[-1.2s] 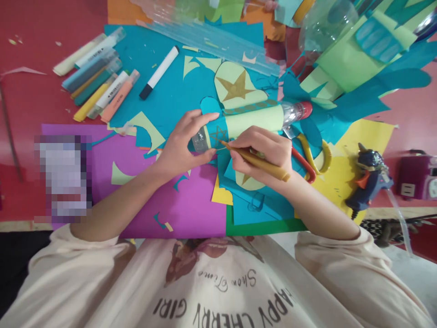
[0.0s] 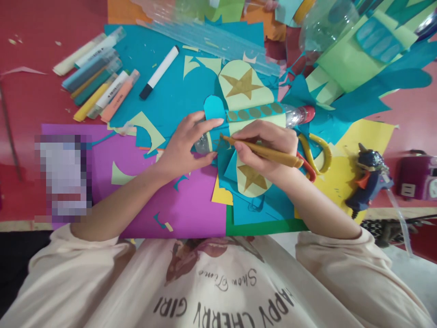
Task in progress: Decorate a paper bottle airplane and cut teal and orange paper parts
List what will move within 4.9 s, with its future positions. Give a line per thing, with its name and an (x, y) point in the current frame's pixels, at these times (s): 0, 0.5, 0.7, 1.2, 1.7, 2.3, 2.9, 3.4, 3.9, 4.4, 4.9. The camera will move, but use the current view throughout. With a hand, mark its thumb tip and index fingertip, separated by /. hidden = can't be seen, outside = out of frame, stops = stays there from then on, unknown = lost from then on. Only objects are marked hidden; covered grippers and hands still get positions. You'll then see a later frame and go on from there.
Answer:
ochre marker: (265, 151) (270, 151) (271, 150) (266, 153) (253, 157) (259, 156) (263, 158) (262, 158) (257, 156) (261, 156) (279, 149)
right hand: (234, 143)/(234, 149) (236, 143)/(236, 148) (239, 143)/(237, 148) (232, 147)/(232, 149) (224, 152)/(223, 152) (228, 150)/(228, 151) (231, 150)/(232, 154) (230, 150)/(230, 153) (228, 150)/(228, 150) (229, 148)/(229, 151) (241, 140)/(240, 146)

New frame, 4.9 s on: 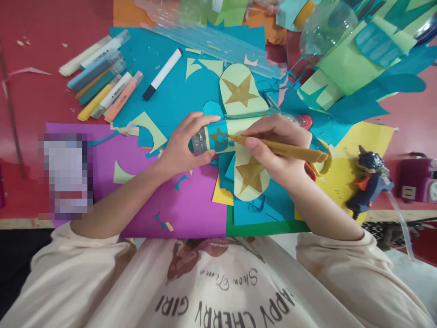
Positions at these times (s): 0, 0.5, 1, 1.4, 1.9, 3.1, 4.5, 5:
ochre marker: (280, 149) (265, 148) (267, 151) (262, 153) (264, 152) (269, 150) (271, 150) (259, 153)
right hand: (243, 140)/(241, 146) (231, 143)/(234, 148) (232, 145)/(235, 150) (231, 147)/(233, 153) (231, 147)/(233, 153) (233, 146)/(238, 152) (236, 144)/(240, 151) (230, 152)/(229, 145)

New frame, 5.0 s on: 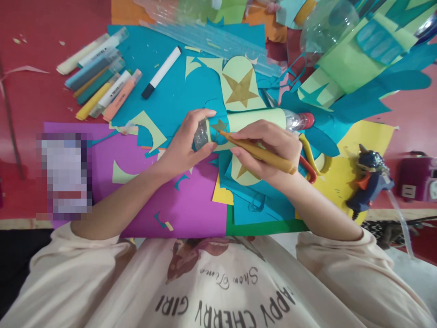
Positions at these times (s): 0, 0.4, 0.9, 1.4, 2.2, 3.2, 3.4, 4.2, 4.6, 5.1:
ochre marker: (259, 152) (261, 154) (261, 151) (256, 152) (260, 154) (263, 154) (267, 152) (266, 153) (269, 154) (270, 155)
right hand: (231, 151)/(229, 144) (234, 146)/(232, 147) (237, 144)/(235, 143) (232, 145)/(232, 146) (234, 147)/(234, 151) (237, 147)/(237, 152) (241, 143)/(240, 148) (240, 143)/(242, 150) (243, 142)/(244, 151) (245, 143)/(245, 153)

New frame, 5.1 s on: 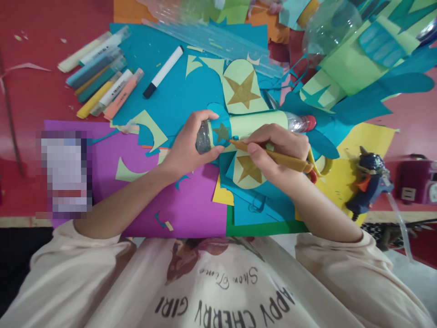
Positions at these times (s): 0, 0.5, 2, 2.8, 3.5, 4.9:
paper-covered bottle airplane: (253, 125) (252, 125) (252, 128) (253, 128) (235, 102) (236, 98)
ochre marker: (272, 156) (269, 155) (271, 151) (275, 152) (265, 124) (258, 142)
left hand: (223, 152)/(218, 119) (224, 153)/(218, 119) (224, 155)/(220, 125) (225, 156)/(221, 125) (204, 123)/(185, 75) (215, 142)/(201, 145)
right hand: (246, 144)/(247, 154) (244, 143)/(245, 151) (246, 140)/(244, 151) (250, 140)/(245, 150) (246, 130)/(244, 105) (266, 134)/(254, 140)

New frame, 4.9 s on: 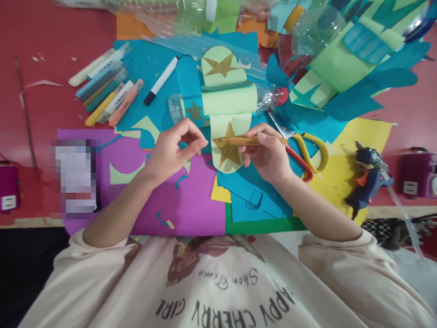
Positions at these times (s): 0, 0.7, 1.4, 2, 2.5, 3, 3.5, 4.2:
paper-covered bottle airplane: (229, 101) (229, 101) (229, 101) (230, 106) outside hidden hidden hidden
ochre marker: (250, 141) (234, 156) (223, 163) (197, 139) (198, 142) (166, 98) (131, 95) (136, 94)
rectangular teal paper sheet: hidden hidden hidden hidden hidden hidden (197, 147) (209, 139)
cut teal paper piece: (257, 182) (257, 182) (257, 182) (257, 182) (257, 182) (257, 182) (251, 163) (259, 153)
left hand: (210, 143)/(198, 146) (217, 159)/(207, 159) (220, 172)/(218, 168) (189, 144)/(192, 143) (189, 144)/(196, 144) (161, 115)/(166, 101) (142, 115)/(147, 105) (197, 144)/(199, 146)
right hand: (255, 133)/(247, 140) (231, 159)/(231, 155) (223, 171)/(226, 169) (264, 117)/(270, 75) (340, 36)/outside (322, 79)/(366, 5) (226, 166)/(217, 158) (237, 157)/(235, 148)

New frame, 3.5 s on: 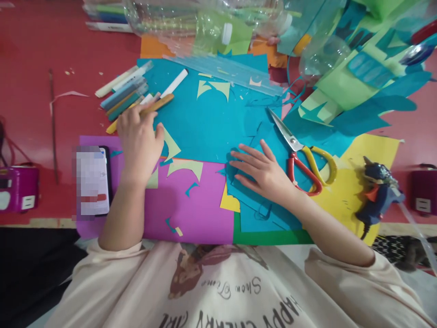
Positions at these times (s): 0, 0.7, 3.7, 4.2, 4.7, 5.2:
rectangular teal paper sheet: (208, 155) (220, 149) (161, 193) (155, 184) (149, 158) (221, 149)
cut teal paper piece: (263, 173) (270, 164) (266, 166) (266, 166) (266, 166) hidden
left hand: (158, 124)/(163, 115) (209, 152)/(210, 154) (124, 180)/(125, 156) unknown
right hand: (236, 175)/(227, 167) (248, 167)/(245, 157) (205, 276)/(181, 227) (188, 262)/(179, 219) (239, 205)/(217, 203) (287, 175)/(283, 158)

